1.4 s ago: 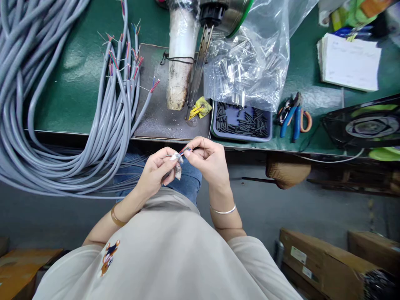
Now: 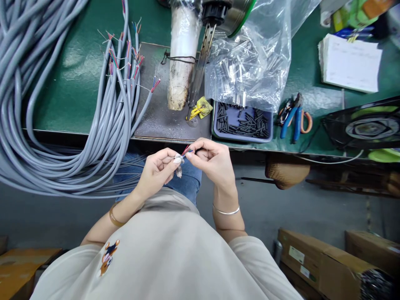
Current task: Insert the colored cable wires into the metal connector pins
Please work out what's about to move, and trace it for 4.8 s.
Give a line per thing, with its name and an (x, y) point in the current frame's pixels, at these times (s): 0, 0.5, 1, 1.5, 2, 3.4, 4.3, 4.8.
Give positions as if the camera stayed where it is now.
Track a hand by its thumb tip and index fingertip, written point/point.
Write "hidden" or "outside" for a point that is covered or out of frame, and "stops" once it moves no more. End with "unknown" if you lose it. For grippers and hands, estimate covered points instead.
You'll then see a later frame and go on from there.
gray cable with exposed colored wires: (180, 157) (178, 154) (176, 155) (178, 155) (177, 158) (176, 163) (175, 158) (171, 158)
small white rag: (179, 169) (178, 163) hidden hidden hidden hidden hidden (167, 168)
thin silver solder wire: (211, 135) (211, 136) (210, 136) (210, 137) (210, 137) (216, 143) (215, 141) (224, 138)
left hand: (184, 159)/(180, 164) (185, 156)/(177, 157) (179, 159)/(180, 157) (183, 156)/(182, 156) (183, 159)/(183, 160) (188, 165)/(179, 167) (180, 159)/(175, 163) (175, 158)/(168, 161)
right hand: (186, 154)/(187, 155) (183, 152)/(184, 156) (183, 152)/(183, 155) (182, 153)/(183, 156) (183, 153)/(184, 155) (181, 164)/(172, 155) (184, 156)/(182, 159) (240, 164)/(209, 158)

